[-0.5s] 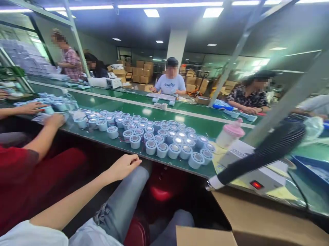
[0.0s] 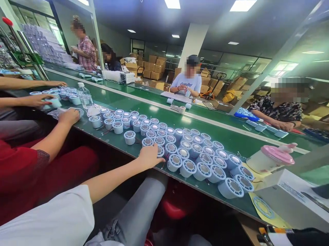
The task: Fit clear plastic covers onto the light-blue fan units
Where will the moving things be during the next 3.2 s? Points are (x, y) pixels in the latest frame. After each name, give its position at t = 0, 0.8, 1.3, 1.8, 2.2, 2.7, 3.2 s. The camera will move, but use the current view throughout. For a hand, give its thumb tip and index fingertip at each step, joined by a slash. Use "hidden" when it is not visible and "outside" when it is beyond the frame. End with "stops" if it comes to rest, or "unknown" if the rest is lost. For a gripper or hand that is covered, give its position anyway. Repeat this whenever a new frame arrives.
light-blue fan unit: (163, 175) (167, 218) (181, 215) (186, 225) (186, 230) stops
clear plastic cover: hidden (193, 216) (186, 218) (191, 227) (191, 232) (190, 231) (189, 232)
left hand: (165, 159)/(156, 148) (176, 207)/(176, 217) (177, 240)/(189, 211) (180, 242)/(189, 212) outside/(195, 220) outside/(194, 220) outside/(193, 219)

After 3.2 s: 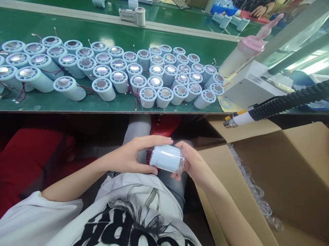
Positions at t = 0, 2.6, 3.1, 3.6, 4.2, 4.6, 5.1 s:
light-blue fan unit: (167, 159) (126, 28) (139, 28) stops
clear plastic cover: (169, 159) (127, 31) (139, 32) stops
light-blue fan unit: (148, 97) (148, 97) (145, 98) (150, 118) (156, 145) (164, 149) (166, 152)
clear plastic cover: hidden hidden hidden (184, 155) (173, 150) (167, 150) (169, 152)
left hand: (157, 175)/(172, 143) (135, 36)/(130, 32) (156, 101)/(140, 98) unknown

